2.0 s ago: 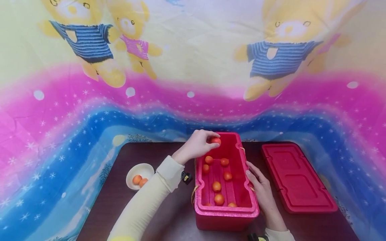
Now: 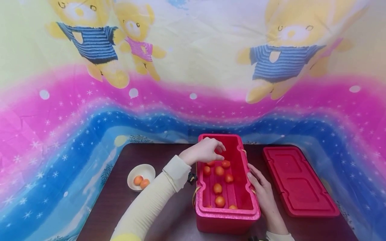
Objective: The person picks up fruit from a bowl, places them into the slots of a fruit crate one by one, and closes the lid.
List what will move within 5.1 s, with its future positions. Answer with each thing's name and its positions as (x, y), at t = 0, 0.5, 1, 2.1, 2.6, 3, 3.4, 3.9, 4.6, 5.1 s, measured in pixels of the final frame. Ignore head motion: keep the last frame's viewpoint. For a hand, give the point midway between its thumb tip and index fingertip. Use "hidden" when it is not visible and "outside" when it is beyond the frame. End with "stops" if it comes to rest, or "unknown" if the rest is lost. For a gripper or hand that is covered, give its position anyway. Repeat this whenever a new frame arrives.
small yellow-orange fruit: (145, 183) (145, 183) (145, 183) (145, 183) (147, 181) (148, 180) (148, 180) (148, 179) (146, 176) (149, 166)
left hand: (227, 156) (221, 152) (191, 142) (147, 175) (149, 181) (150, 181) (150, 181) (150, 181) (148, 179) (152, 165)

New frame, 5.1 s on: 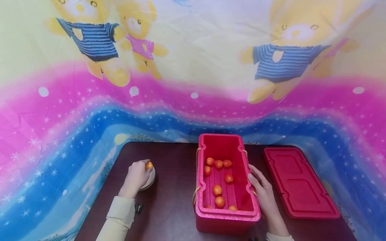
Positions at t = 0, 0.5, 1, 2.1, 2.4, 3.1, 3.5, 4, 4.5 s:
small yellow-orange fruit: (149, 165) (157, 155) (166, 146) (187, 139) (193, 138) (206, 140) (213, 143) (218, 145) (221, 150)
left hand: (152, 164) (160, 154) (170, 146) (193, 139) (199, 138) (213, 141) (219, 143) (224, 145) (227, 151)

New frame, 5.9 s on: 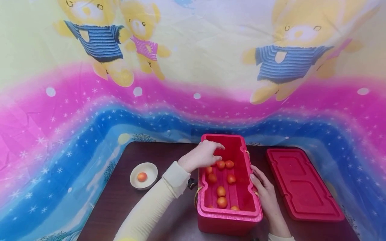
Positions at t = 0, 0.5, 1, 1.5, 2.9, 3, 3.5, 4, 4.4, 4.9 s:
small red-orange fruit: (142, 177) (142, 177) (142, 177) (142, 177) (147, 176) (147, 176) (147, 178) (148, 178) (149, 174) (154, 165)
left hand: (226, 155) (203, 148) (169, 155) (147, 171) (148, 177) (148, 177) (149, 179) (150, 179) (152, 174) (158, 163)

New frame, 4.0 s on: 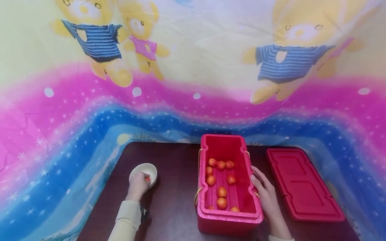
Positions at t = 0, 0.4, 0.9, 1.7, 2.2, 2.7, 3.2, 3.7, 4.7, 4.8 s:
small red-orange fruit: (147, 179) (148, 175) (153, 166) (170, 159) (180, 155) (189, 150) (197, 147) (205, 145) (218, 145) (219, 147)
left hand: (149, 180) (152, 174) (158, 164) (176, 157) (186, 154) (195, 149) (204, 145) (212, 144) (225, 144) (226, 146)

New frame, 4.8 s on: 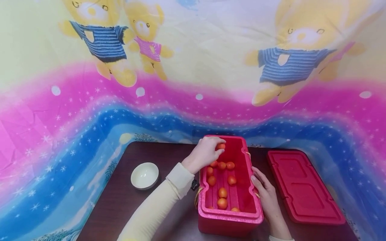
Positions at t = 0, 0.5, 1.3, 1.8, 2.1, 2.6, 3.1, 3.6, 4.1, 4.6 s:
small red-orange fruit: (221, 147) (221, 152) (224, 155) (227, 157) (220, 182) stops
left hand: (227, 147) (227, 151) (229, 156) (232, 160) (233, 161) (230, 159) (215, 147) (192, 143) (178, 149) (183, 154)
right hand: (255, 171) (255, 171) (255, 172) (255, 172) (254, 172) (255, 172) (255, 172) (255, 172) (255, 171) (268, 172)

